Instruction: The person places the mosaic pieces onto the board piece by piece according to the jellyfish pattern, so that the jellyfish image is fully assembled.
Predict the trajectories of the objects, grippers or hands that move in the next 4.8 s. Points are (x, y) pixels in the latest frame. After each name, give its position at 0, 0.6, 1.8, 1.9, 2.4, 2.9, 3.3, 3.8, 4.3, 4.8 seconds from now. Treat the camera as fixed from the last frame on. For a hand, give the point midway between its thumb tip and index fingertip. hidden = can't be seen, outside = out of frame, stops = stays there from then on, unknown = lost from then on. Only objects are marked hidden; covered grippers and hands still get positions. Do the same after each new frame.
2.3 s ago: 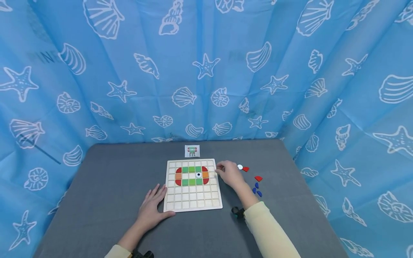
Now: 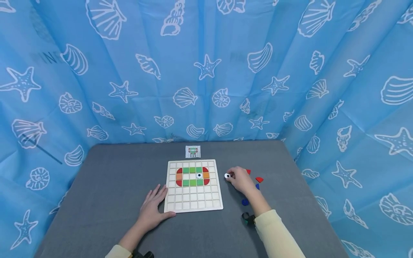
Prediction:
white round eye piece: (227, 176) (210, 173) (187, 175) stops
right hand: (230, 177) (213, 175) (189, 177) (188, 177) (193, 174) (206, 176) (223, 177) (242, 185) (258, 203) (264, 208)

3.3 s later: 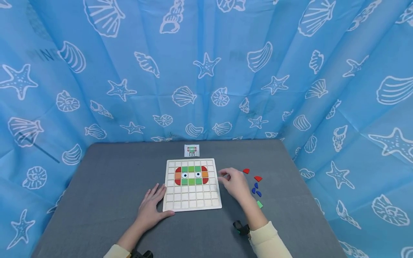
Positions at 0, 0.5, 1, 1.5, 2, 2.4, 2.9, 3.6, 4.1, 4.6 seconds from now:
green square piece: (259, 204) (259, 204) (259, 204) (258, 204) (257, 205) (250, 198) (229, 189) (196, 188) (192, 188) (192, 188)
right hand: (222, 176) (240, 184) (257, 202) (262, 207) (261, 207) (254, 199) (232, 191) (200, 189) stops

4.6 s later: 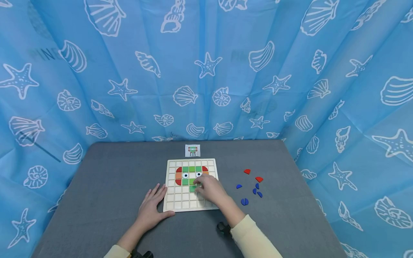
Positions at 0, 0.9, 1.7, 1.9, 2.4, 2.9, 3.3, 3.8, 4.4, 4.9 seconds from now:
red quarter-circle piece: (247, 171) hidden (245, 175) (245, 174) (236, 172) (218, 177) (205, 183) (199, 188) stops
right hand: (198, 187) (242, 170) (247, 177) (246, 177) (239, 174) (220, 179) (207, 185) (202, 190) (202, 190) (216, 182)

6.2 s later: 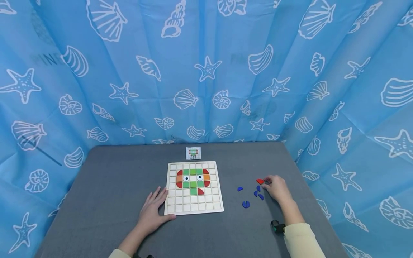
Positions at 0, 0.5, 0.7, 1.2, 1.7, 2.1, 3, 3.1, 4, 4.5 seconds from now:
red quarter-circle piece: (260, 181) (261, 180) (260, 180) (246, 176) (222, 177) (205, 184) (187, 192) stops
right hand: (267, 184) (265, 183) (264, 183) (250, 178) (226, 179) (207, 184) (189, 194) (189, 195) (211, 189) (235, 195)

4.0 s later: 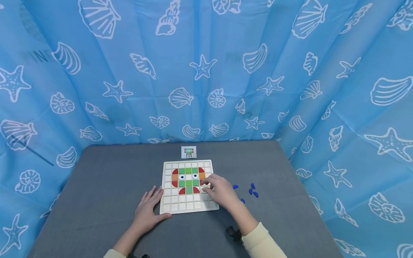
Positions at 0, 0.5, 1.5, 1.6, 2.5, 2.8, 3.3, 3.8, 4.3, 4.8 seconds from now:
blue semicircle piece: (243, 201) (243, 201) (243, 200) (243, 200) (209, 195) (199, 196) stops
right hand: (206, 187) (230, 193) (245, 203) (246, 202) (211, 196) (201, 198) (200, 198) (205, 195) (231, 197) (242, 201)

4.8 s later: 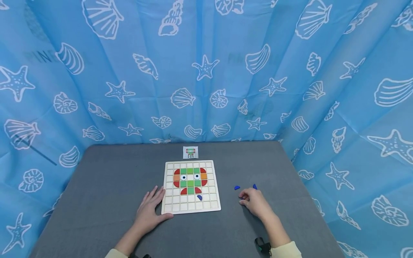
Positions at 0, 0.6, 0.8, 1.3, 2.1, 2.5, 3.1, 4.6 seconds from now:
blue semicircle piece: (241, 199) (242, 201) (243, 203) (238, 202) (202, 205) stops
right hand: (244, 201) (240, 202) (243, 203) (240, 203) (205, 205) stops

